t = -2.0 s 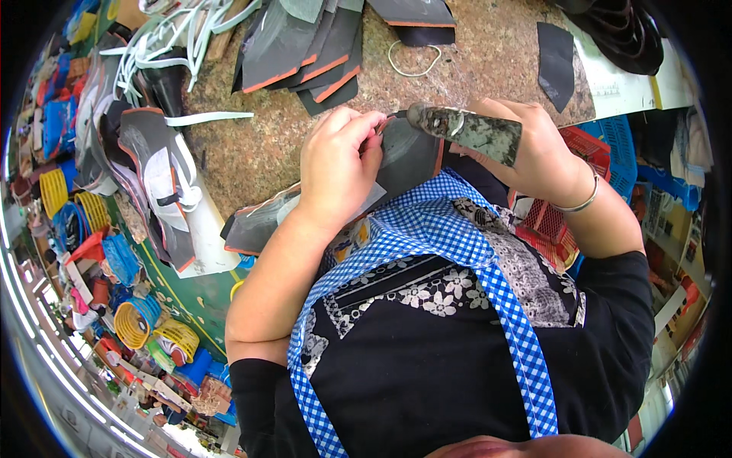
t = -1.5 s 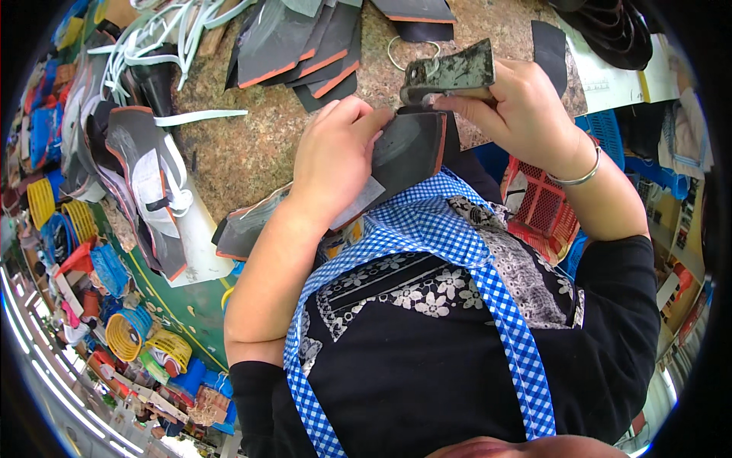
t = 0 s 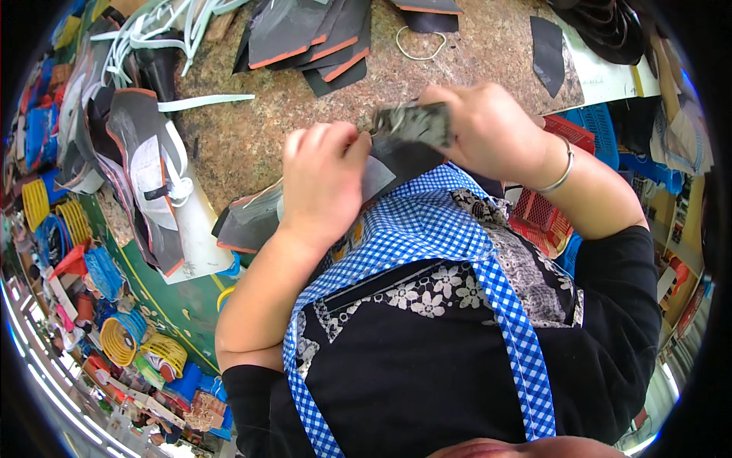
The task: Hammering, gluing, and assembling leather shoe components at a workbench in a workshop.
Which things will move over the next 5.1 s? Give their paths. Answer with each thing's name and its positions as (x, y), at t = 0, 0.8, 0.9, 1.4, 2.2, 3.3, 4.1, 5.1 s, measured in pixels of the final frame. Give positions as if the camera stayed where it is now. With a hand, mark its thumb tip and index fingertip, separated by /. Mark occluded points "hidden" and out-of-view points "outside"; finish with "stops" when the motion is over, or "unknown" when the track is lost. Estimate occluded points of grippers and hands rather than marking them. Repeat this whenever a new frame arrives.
hammer with wooden handle: (421, 124) (385, 162) (387, 150) (356, 138) (325, 160) (270, 192) (256, 191) (534, 55)
brown leather shoe upper with black lining: (372, 177) (355, 189) (357, 183) (334, 192) (315, 205) (306, 214) (318, 216) (348, 101)
left hand: (354, 158)/(363, 139) (327, 179)/(329, 159) (333, 183)/(333, 169) (306, 202)/(304, 185) (268, 215)/(276, 197) (253, 214)/(237, 207) (253, 222)/(241, 224) (323, 178)/(329, 156)
right hand: (414, 137)/(433, 112) (386, 154)/(402, 130) (379, 168)/(394, 145) (352, 176)/(371, 147) (315, 194)/(327, 170) (265, 216)/(281, 189) (266, 200)/(267, 182) (400, 140)/(366, 115)

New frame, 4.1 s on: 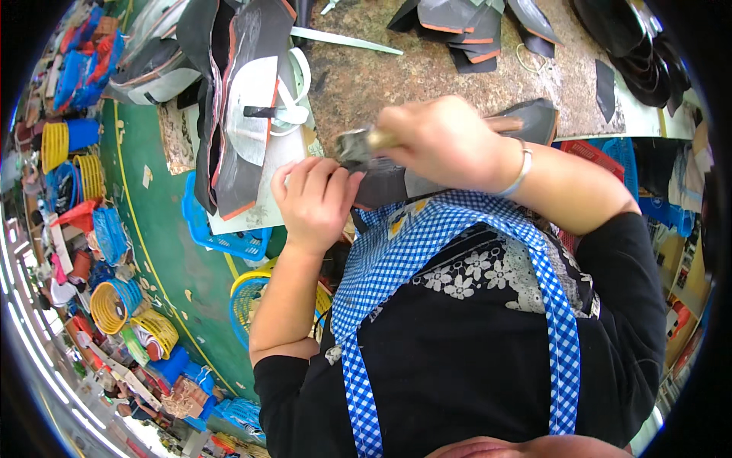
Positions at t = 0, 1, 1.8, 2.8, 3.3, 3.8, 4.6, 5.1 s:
hammer with wooden handle: (383, 139) (597, 90) stops
brown leather shoe upper with black lining: (429, 181) (490, 82) (488, 104) (474, 104) (467, 110) (479, 102) (502, 110) (485, 126)
thin white reinforcing strip: (347, 40) (347, 40) (255, 64) (485, 108) (456, 116) (497, 104) (535, 104) (462, 99)
left hand: (354, 177)/(343, 175) (456, 140)/(467, 122) (303, 13)/(299, 2) (457, 117)/(438, 114) (406, 121)/(387, 126) (497, 167)/(507, 131) (509, 93)/(497, 61) (513, 154)/(511, 145)
right hand: (393, 149)/(400, 131) (518, 125)/(505, 97) (498, 167)/(488, 129) (502, 123)/(500, 108) (494, 140)/(473, 111) (531, 120)/(534, 99) (553, 142)/(552, 114) (561, 117)/(560, 113)

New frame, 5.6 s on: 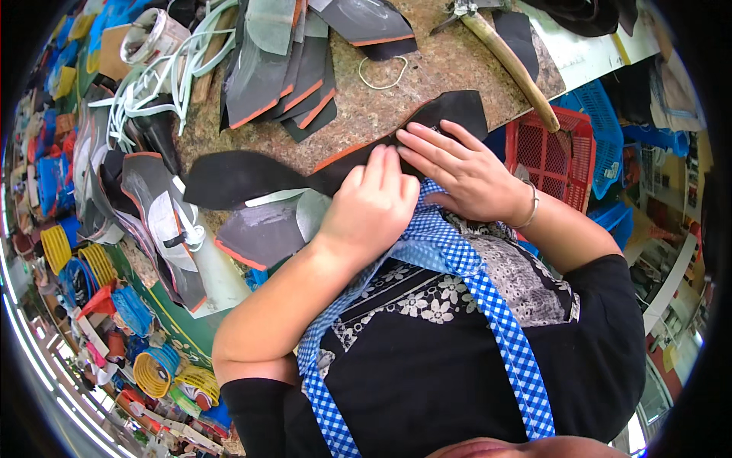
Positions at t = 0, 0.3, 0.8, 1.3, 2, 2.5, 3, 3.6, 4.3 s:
brown leather shoe upper with black lining: (345, 174) (358, 180) (339, 189) (351, 177) (358, 179) (339, 186) (304, 72) outside outside
brown leather shoe upper with black lining: (263, 48) (263, 48) (263, 48) (263, 48) (263, 48) (263, 48) (263, 48) (262, 15) (344, 150)
thin white reinforcing strip: hidden hidden (185, 201) (185, 201) (185, 201) (185, 201) (185, 201) (185, 201) (175, 182)
left hand: (392, 192)/(388, 180) (333, 198)/(329, 165) (283, 217)/(281, 192) (273, 230)/(278, 206) (281, 257)/(276, 236) (342, 236)/(341, 203) (277, 212)/(239, 211) (290, 24)/(232, 3) (223, 188)/(205, 185)
right hand: (442, 179)/(419, 129) (417, 208)/(386, 162) (352, 173)/(341, 169) (320, 228)/(302, 211) (322, 234)/(284, 222) (378, 211)/(347, 188) (402, 117)/(404, 98) outside (401, 203)/(371, 173)

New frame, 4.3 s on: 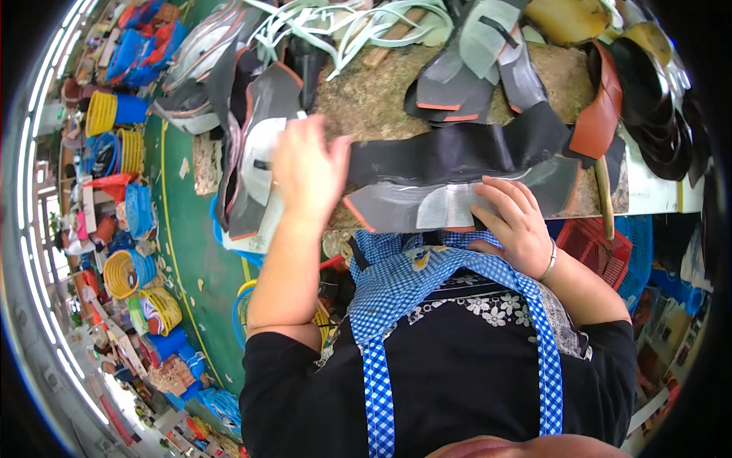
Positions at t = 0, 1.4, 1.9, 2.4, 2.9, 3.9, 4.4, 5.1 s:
brown leather shoe upper with black lining: (457, 177) (455, 174) (451, 175) (450, 177) (467, 177) (447, 198) (452, 200) (466, 199)
thin white reinforcing strip: (300, 118) (455, 183) (428, 188) (462, 183) (475, 183) (391, 189) hidden hidden
left hand: (339, 150)/(324, 137) (434, 188)/(418, 187) (388, 185)/(373, 189) (454, 229)/(467, 204) (475, 229)/(476, 196) (488, 225)/(487, 215) (418, 202)/(438, 169) (373, 194)/(388, 183)
right hand: (484, 241)/(479, 206) (474, 197)/(475, 178) (464, 209)/(451, 185) (510, 186)/(515, 178) (540, 183)/(550, 172) (530, 212)/(539, 184) (477, 236)/(476, 190) (424, 233)/(422, 208)

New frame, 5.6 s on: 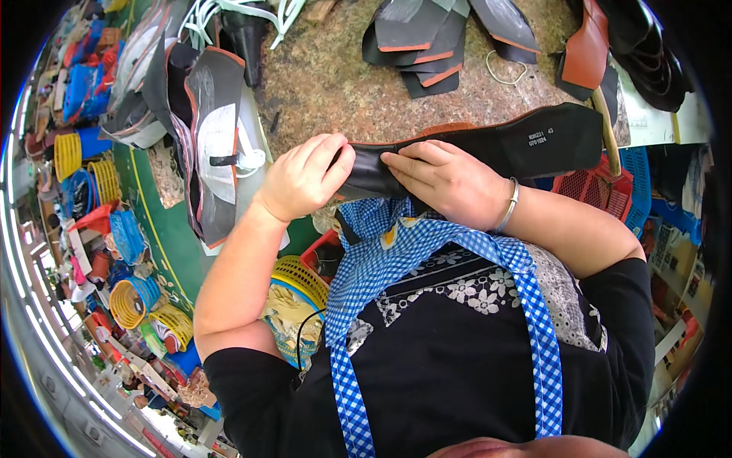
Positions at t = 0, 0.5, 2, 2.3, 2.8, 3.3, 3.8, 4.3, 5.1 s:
brown leather shoe upper with black lining: (457, 149) (465, 151) (451, 153) (455, 147) (596, 39) stops
brown leather shoe upper with black lining: (409, 23) (409, 23) (409, 23) (409, 23) (409, 23) outside (439, 113) (436, 130) (437, 136)
thin white reinforcing strip: (252, 160) (252, 160) (252, 160) (252, 160) (252, 160) (252, 160) (252, 160) (228, 147) (507, 15)
left hand: (334, 170)/(347, 148) (354, 203)/(359, 173) (430, 198)/(439, 169) (430, 190)/(442, 165) (464, 54)/outside outside (431, 174)/(436, 134) (228, 148)/(223, 145) (340, 1)/outside
right hand: (425, 198)/(395, 169) (396, 194)/(364, 165) (460, 176)/(463, 166) (474, 197)/(465, 172) (625, 29)/(618, 32) (483, 55)/(481, 16) (484, 163)/(468, 132) (467, 180)/(464, 142) (465, 15)/(456, 20)

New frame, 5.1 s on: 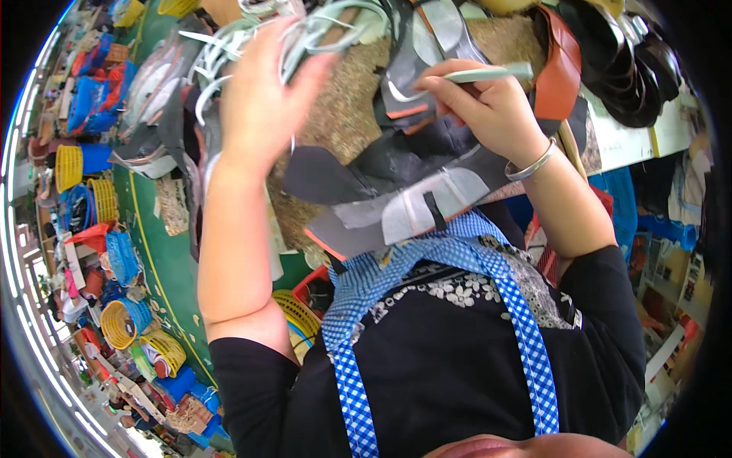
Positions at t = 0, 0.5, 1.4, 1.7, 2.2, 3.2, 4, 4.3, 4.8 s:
brown leather shoe upper with black lining: (406, 183) (412, 178) (407, 176) (403, 174) (410, 176) (414, 194) (411, 195) (404, 204) (410, 202)
thin white reinforcing strip: (463, 76) (421, 188) (384, 198) (408, 186) (417, 185) (356, 200) hidden hidden hidden
long curved white strip: (208, 97) (257, 87) stops
left hand: (327, 66)/(310, 27) (399, 193)/(392, 187) (345, 204)/(328, 211) (420, 229)/(418, 199) (430, 220)/(432, 202) (472, 210)/(465, 195) (360, 202)/(365, 189) (342, 217)/(351, 203) (319, 226)/(333, 212)
right hand: (430, 76)/(424, 79) (439, 180)/(441, 169) (426, 213)/(405, 189) (449, 177)/(455, 141) (484, 155)/(496, 143) (513, 159)/(530, 154) (436, 227)/(428, 190) (443, 218)/(426, 206) (396, 231)/(373, 212)

